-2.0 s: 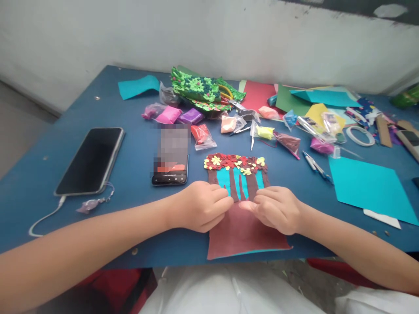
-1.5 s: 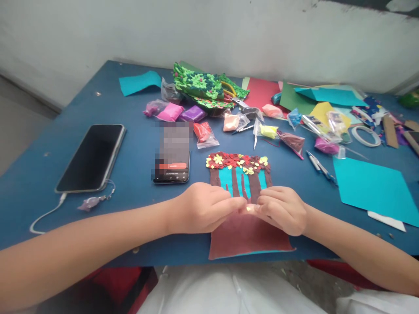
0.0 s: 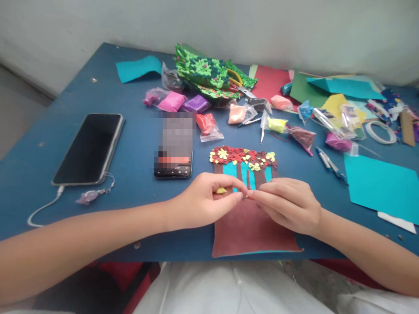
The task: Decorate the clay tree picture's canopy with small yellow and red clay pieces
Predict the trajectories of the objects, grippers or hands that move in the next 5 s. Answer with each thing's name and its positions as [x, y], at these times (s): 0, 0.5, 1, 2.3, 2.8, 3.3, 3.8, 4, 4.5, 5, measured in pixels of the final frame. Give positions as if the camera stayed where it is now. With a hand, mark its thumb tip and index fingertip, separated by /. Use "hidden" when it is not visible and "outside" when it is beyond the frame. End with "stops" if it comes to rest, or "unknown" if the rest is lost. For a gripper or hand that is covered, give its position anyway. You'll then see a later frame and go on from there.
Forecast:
yellow clay lump: [221, 190] [220, 190] [221, 194] hidden hidden hidden hidden hidden [224, 203] [223, 203]
small yellow clay piece: [247, 195] [250, 198] [253, 201] [242, 207] [242, 207] [242, 207] [244, 204] [245, 203] [249, 199] [248, 199]
left hand: [239, 194]/[246, 199] [238, 193]/[251, 199] [238, 199]/[251, 205] [231, 193]/[239, 198] [230, 193]/[239, 198] [230, 197]/[240, 201] [231, 197]/[238, 201] [231, 197]/[239, 202] [229, 203]/[251, 203] [241, 206]/[244, 209]
right hand: [260, 199]/[249, 197] [261, 197]/[251, 194] [261, 201]/[253, 201] [251, 209]/[249, 211] [249, 208]/[249, 211] [249, 208]/[249, 207] [250, 208]/[246, 207] [251, 209]/[246, 207] [257, 206]/[250, 202] [257, 207]/[249, 203]

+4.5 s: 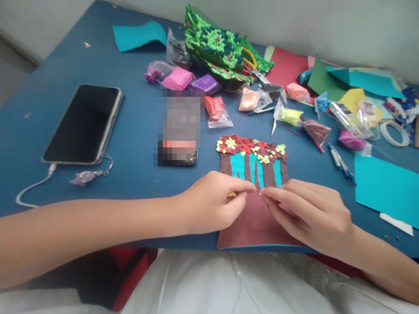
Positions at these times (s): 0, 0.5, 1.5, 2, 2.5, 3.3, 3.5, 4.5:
small yellow clay piece: [261, 193] [260, 192] [259, 191] [261, 193] [252, 147] [250, 146] [249, 147] [256, 146]
left hand: [238, 195]/[261, 196] [252, 199]/[253, 202] [250, 195]/[266, 204] [246, 197]/[256, 200] [237, 189]/[237, 193] [239, 186]/[238, 190] [239, 185]/[238, 190] [241, 188]/[247, 185]
right hand: [270, 200]/[263, 195] [269, 202]/[260, 196] [266, 201]/[258, 199] [268, 195]/[265, 198] [263, 149]/[251, 150] [255, 150]/[251, 148] [255, 148]/[250, 148] [270, 148]/[255, 145]

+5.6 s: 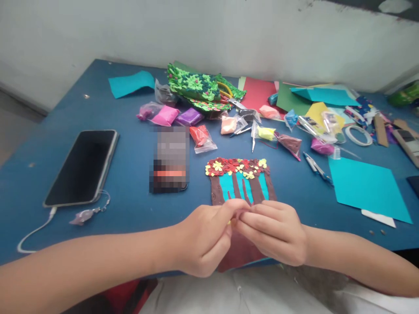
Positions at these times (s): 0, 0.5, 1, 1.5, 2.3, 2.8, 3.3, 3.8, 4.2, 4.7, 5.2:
yellow clay lump: [229, 222] hidden hidden hidden [246, 222] [245, 230] [243, 227] [246, 254] [242, 247] [243, 232] hidden
left hand: [227, 230]/[252, 214] [231, 206]/[238, 212] [229, 199]/[249, 199] [239, 206]/[222, 222] [246, 227]/[264, 205] [239, 228]/[240, 214] [243, 232]/[237, 240] [250, 267]/[228, 265] [264, 285]/[233, 248] [228, 227]/[244, 231] [241, 233]/[248, 234]
right hand: [250, 233]/[235, 226] [261, 200]/[257, 199] [261, 200]/[251, 195] [258, 204]/[259, 208] [243, 217]/[257, 221] [248, 232]/[251, 230] [243, 232]/[246, 219] [246, 257]/[247, 242] [248, 253]/[245, 244] [255, 241]/[247, 231] [265, 250]/[242, 231]

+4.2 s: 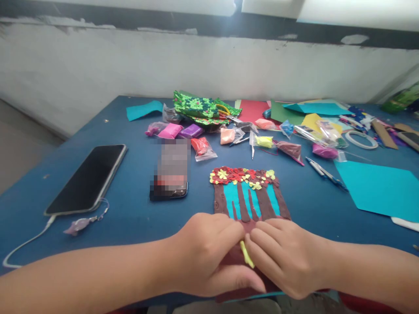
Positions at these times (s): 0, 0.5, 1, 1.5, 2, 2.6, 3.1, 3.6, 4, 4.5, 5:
yellow clay lump: [246, 254] [245, 233] hidden hidden hidden hidden hidden hidden hidden hidden hidden
small yellow clay piece: hidden hidden hidden hidden [263, 169] [258, 167] [254, 165] [250, 182] hidden hidden hidden
clay tree picture: [252, 223] [252, 223] [252, 223] [252, 223] [252, 223] [252, 223] [252, 223] [252, 223] [256, 227] [254, 235] [253, 235]
left hand: [273, 294]/[236, 256] [228, 227]/[247, 233] [243, 234]/[252, 237] [232, 223]/[249, 233] [223, 209]/[221, 220] [231, 220]/[233, 210] [228, 204]/[231, 209] [225, 174]/[223, 163] [225, 175]/[223, 174] [227, 178]/[227, 180] [226, 185]/[229, 182]
right hand: [254, 262]/[251, 255] [259, 241]/[251, 235] [272, 251]/[243, 231] [280, 232]/[261, 233] [261, 170]/[264, 174] [264, 160]/[281, 172] [271, 158]/[252, 169] [260, 185]/[248, 186] [253, 171]/[244, 177] [241, 176]/[233, 176] [242, 180]/[236, 180]

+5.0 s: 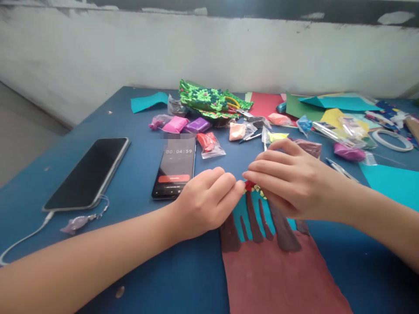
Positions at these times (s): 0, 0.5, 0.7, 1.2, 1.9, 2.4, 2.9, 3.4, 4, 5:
yellow clay lump: hidden hidden hidden hidden [248, 228] [244, 236] hidden hidden hidden hidden
small yellow clay piece: hidden hidden hidden hidden hidden hidden [284, 170] [285, 172] [287, 176] [270, 179]
clay tree picture: [264, 245] [265, 246] [265, 244] [266, 247] [271, 253] stops
left hand: [237, 188]/[241, 185] [238, 186]/[239, 183] [236, 178]/[238, 180] [236, 179]/[236, 179] [257, 235]/[278, 241] [247, 235]/[249, 263] [248, 245]/[245, 253] [246, 235]/[251, 241] [243, 210]/[243, 213] [260, 184]/[257, 181]
right hand: [258, 184]/[250, 183] [261, 185]/[246, 186] [261, 180]/[245, 178] [255, 181]/[240, 182] [293, 237]/[277, 243] [312, 253]/[298, 267] [286, 167]/[294, 171] [283, 200]/[313, 198] [315, 167]/[287, 180] [272, 176]/[272, 182]

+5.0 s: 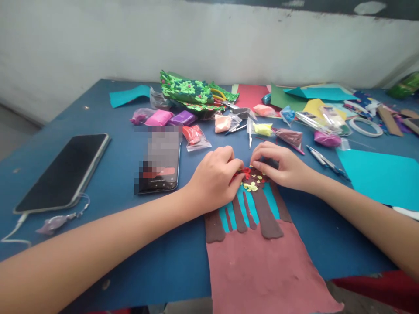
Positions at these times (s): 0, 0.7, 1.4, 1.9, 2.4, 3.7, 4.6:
small yellow clay piece: hidden hidden hidden hidden hidden [267, 221] [253, 204]
left hand: [242, 172]/[240, 170] [241, 172]/[238, 173] [238, 167]/[239, 168] [243, 233]/[277, 214] [262, 254]/[264, 271] [247, 219]/[252, 220] [240, 206]/[249, 203]
right hand: [253, 164]/[254, 170] [252, 165]/[250, 172] [256, 167]/[246, 169] [270, 242]/[259, 249] [275, 279]/[255, 268] [266, 220]/[271, 223] [267, 208]/[258, 205]

